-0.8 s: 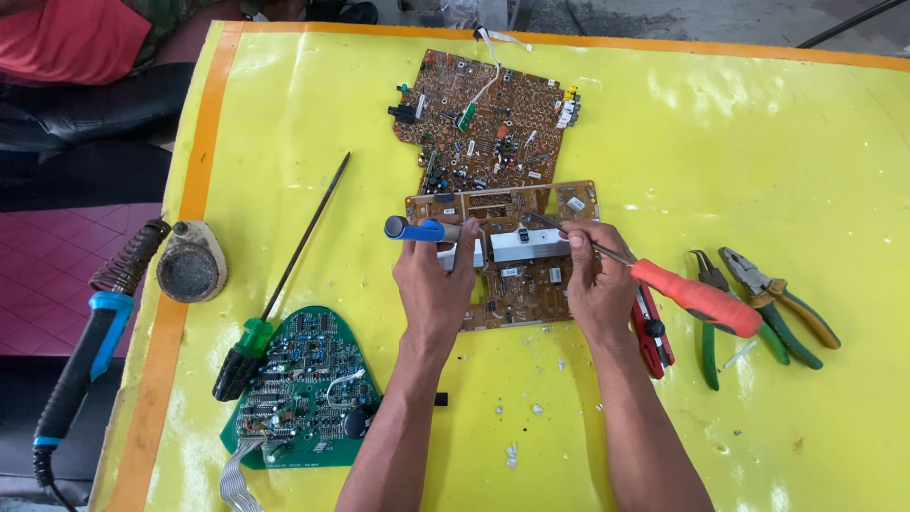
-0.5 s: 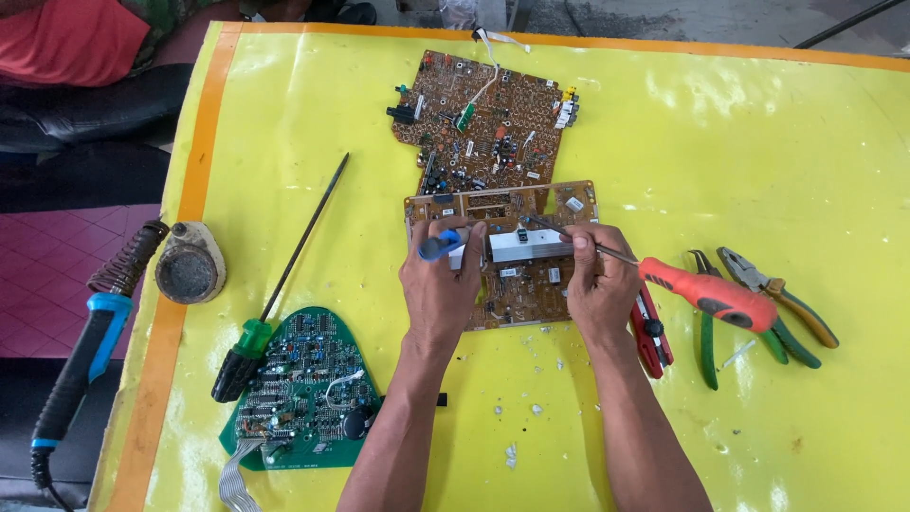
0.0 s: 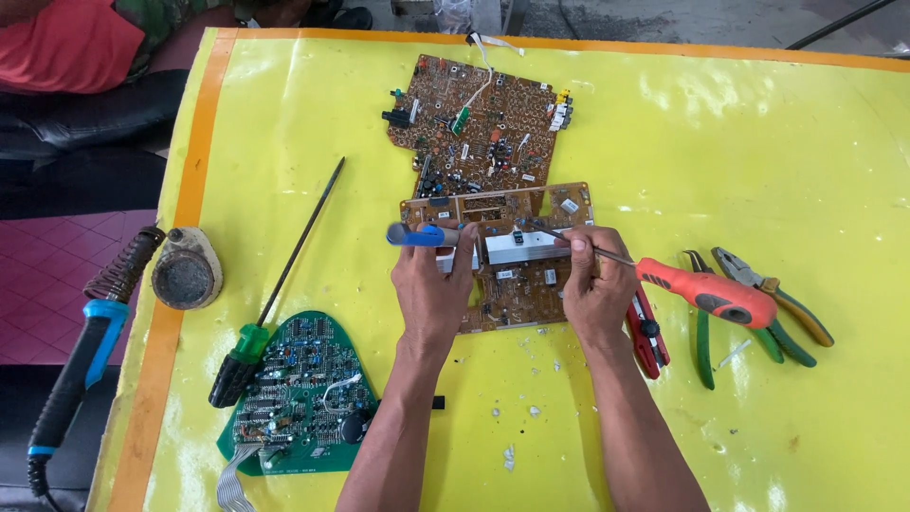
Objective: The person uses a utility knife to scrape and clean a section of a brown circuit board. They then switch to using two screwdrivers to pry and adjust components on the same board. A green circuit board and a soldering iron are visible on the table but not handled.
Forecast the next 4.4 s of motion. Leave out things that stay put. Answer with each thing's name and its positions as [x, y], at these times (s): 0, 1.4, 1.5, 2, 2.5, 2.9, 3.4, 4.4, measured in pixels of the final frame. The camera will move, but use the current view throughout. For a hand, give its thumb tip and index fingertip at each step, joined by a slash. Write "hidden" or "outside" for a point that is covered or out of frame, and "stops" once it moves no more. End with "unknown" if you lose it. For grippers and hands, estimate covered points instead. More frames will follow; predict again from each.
red-handled screwdriver: [663, 274] [676, 295] [686, 288] [673, 294] [667, 288] [663, 289] [684, 287] [707, 279]
blue and grey screwdriver-like tool: [429, 236] [425, 248] [430, 254] [438, 251] [449, 255] [453, 261] stops
left hand: [472, 231]/[457, 227] [469, 229]/[454, 232] [474, 231]/[460, 231] [484, 233]/[469, 233] [491, 236]/[476, 236] [488, 236]/[474, 237] stops
right hand: [579, 237]/[564, 237] [632, 226]/[620, 217] [626, 226]/[615, 219] [622, 225]/[614, 214] [610, 224]/[605, 212] [620, 224]/[617, 211] [626, 226]/[615, 218] [632, 228]/[609, 236]

